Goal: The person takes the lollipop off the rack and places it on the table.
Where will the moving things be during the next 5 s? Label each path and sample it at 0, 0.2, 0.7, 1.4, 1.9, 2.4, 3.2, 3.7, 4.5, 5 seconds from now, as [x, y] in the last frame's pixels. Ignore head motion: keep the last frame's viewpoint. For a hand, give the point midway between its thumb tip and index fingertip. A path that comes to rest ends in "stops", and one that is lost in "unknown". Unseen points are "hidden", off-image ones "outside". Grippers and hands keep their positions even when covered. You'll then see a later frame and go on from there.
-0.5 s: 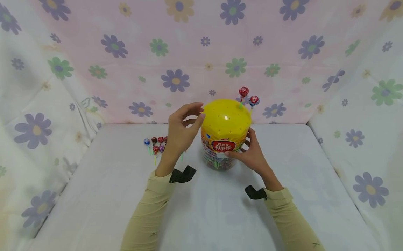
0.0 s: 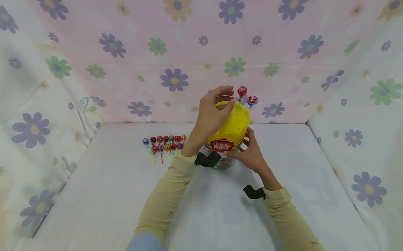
red lollipop with green stick: [242, 92] [242, 92] [242, 88] [196, 91] [161, 122] [149, 146] [149, 150] stops
left hand: [230, 95] [234, 94] [239, 88] [193, 93] [157, 123] [144, 147] [144, 149] [161, 133] [240, 103] [251, 102]

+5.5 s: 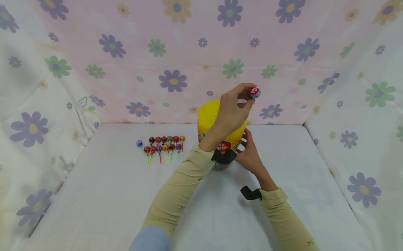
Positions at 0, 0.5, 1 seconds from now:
red and blue lollipop with yellow stick: [255, 93] [186, 119] [131, 154]
left hand: [251, 94] [182, 121] [128, 154]

